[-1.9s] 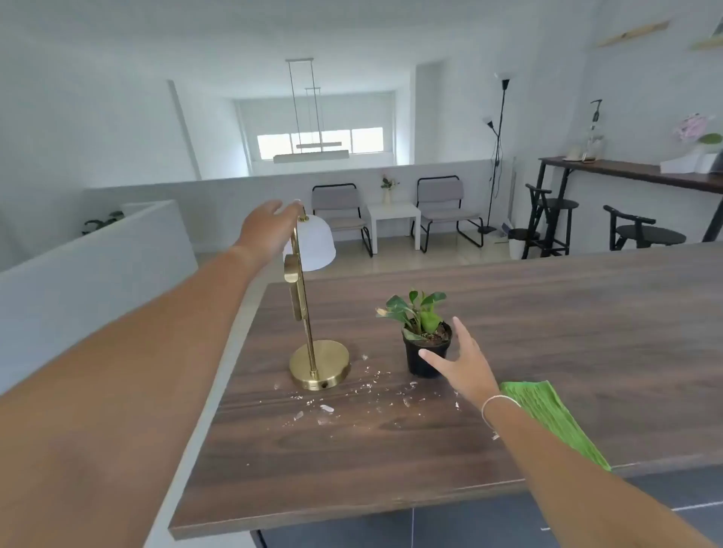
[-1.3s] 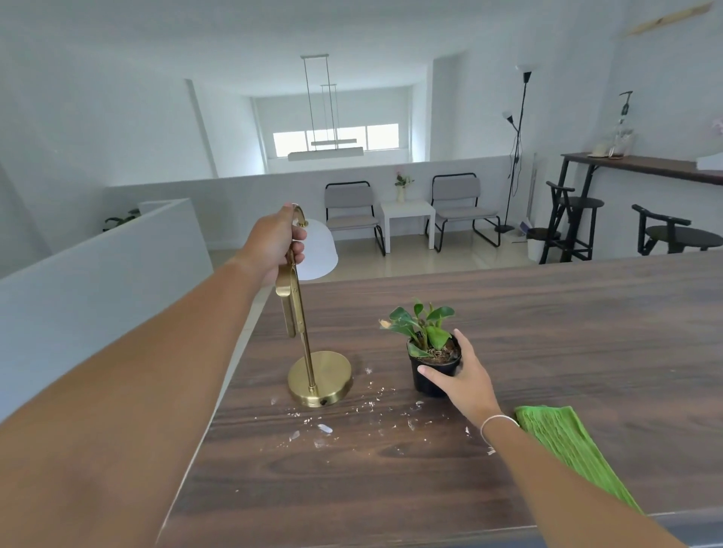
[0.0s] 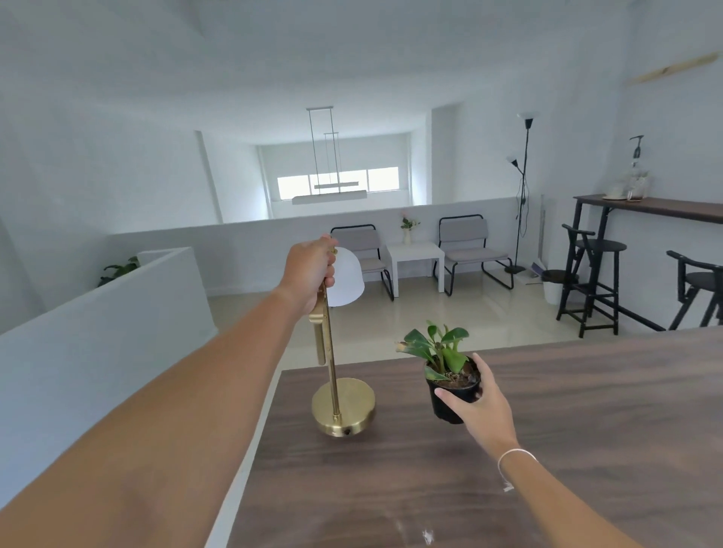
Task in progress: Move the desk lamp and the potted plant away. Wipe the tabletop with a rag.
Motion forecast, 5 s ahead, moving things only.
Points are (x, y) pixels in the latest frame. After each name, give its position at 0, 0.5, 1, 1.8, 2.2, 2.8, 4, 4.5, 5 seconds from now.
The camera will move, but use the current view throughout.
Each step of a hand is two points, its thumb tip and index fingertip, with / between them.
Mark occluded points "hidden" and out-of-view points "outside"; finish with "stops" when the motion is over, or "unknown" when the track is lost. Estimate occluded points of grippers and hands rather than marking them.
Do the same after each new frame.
brass desk lamp with white shade: (329, 343) (340, 332) (341, 333) (343, 327) stops
small plant in black pot: (446, 375) (428, 368) stops
left hand: (335, 243)/(338, 241) (338, 250)/(341, 252) (339, 248)/(347, 254) (337, 375)/(335, 376) outside/(345, 542) outside outside outside outside
right hand: (436, 394)/(467, 354) (415, 382)/(448, 353) (411, 382)/(448, 352) (470, 490)/(499, 429) outside outside outside outside outside

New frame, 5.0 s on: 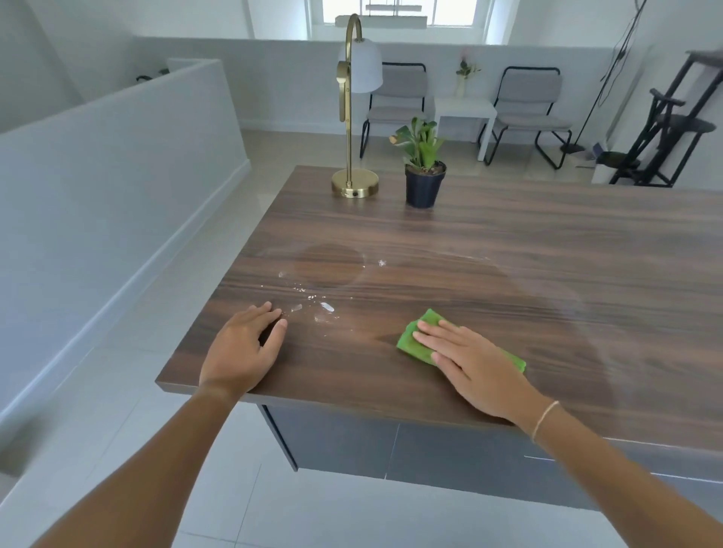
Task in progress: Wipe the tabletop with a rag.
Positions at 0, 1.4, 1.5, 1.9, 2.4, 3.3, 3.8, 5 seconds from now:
green rag: (458, 348) (386, 276) (381, 307) (363, 262) (317, 247) (275, 239) (267, 255) (338, 306)
left hand: (280, 325)/(281, 313) (285, 322)/(286, 312) (284, 323)/(286, 313) (250, 298)/(258, 292) (242, 296)/(256, 288) (231, 294)/(252, 288) (234, 295)/(253, 289) (270, 284)/(279, 278)
right hand: (439, 354)/(413, 330) (369, 273)/(356, 259) (360, 310)/(341, 295) (344, 257)/(333, 243) (294, 244)/(286, 233) (258, 239)/(246, 232) (255, 258)/(238, 253) (431, 297)/(434, 278)

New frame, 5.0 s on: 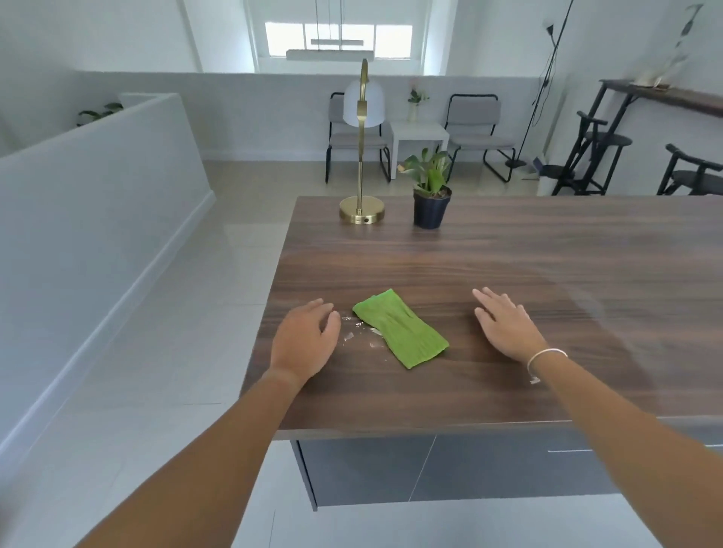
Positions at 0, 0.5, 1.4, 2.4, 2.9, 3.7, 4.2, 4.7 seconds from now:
green rag: (400, 328) (405, 325) (341, 338) (292, 395) (424, 370) (382, 381) (382, 366) (367, 357)
left hand: (333, 314)/(333, 307) (426, 319)/(399, 291) (362, 333)/(339, 301) (322, 391)/(286, 347) (449, 370)/(419, 329) (413, 380)/(377, 337) (414, 361)/(376, 321) (392, 352)/(362, 316)
right hand: (478, 310)/(473, 292) (485, 318)/(481, 298) stops

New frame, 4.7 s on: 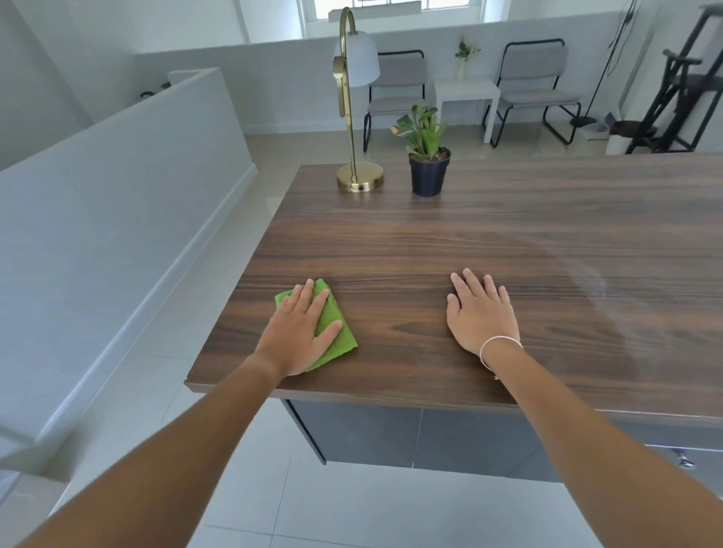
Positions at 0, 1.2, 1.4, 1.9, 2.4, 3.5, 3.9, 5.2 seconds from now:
green rag: (317, 324) (505, 334) (568, 338) (648, 343) (627, 325) (413, 251) (398, 236) (531, 352)
left hand: (340, 321)/(323, 285) (334, 307)/(329, 276) (379, 313)/(374, 278) (403, 305)/(397, 273) (408, 307)/(397, 276) (313, 253)/(313, 237) (310, 253)/(309, 234) (368, 327)/(369, 301)
right hand: (453, 295)/(456, 273) (463, 309)/(462, 281) (520, 305)/(525, 279) (605, 317)/(601, 286) (581, 301)/(570, 273) (384, 247)/(375, 229) (373, 230)/(369, 211) (488, 339)/(476, 306)

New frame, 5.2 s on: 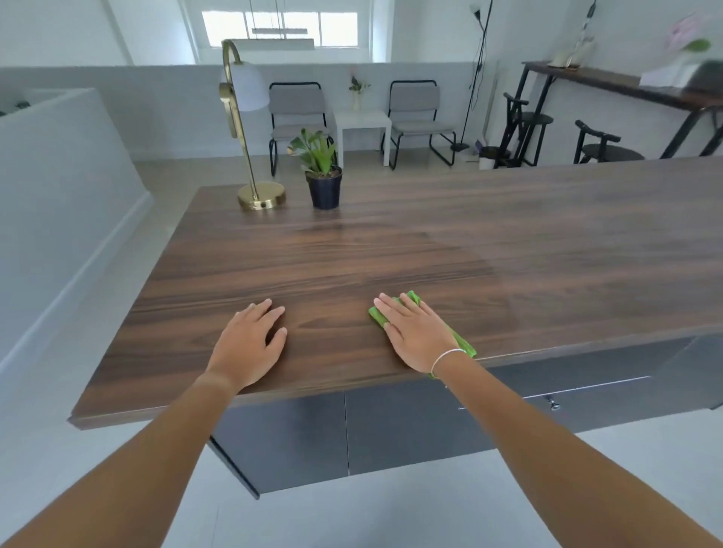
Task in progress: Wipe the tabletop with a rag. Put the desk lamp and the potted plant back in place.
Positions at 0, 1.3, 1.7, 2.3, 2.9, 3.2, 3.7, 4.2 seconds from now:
brass desk lamp with white shade: (243, 132) (243, 132) (243, 132) (243, 132) (243, 132) (247, 129) (248, 132) (226, 137)
small plant in black pot: (322, 173) (322, 173) (322, 173) (322, 173) (322, 173) (324, 172) (328, 176) (335, 187)
green rag: (423, 327) (411, 331) (455, 321) (442, 319) hidden hidden hidden hidden
left hand: (282, 329)/(281, 306) (209, 330)/(215, 307) (223, 304)/(228, 283) (245, 209)/(242, 193) (211, 65)/(215, 71) (233, 40)/(246, 51) (235, 43)/(248, 48) (204, 20)/(222, 28)
right hand: (388, 321)/(376, 296) (377, 311)/(377, 286) (424, 298)/(426, 277) (343, 196)/(357, 178) (321, 176)/(345, 153) (314, 181)/(335, 155) (318, 185)/(340, 162) (326, 199)/(347, 169)

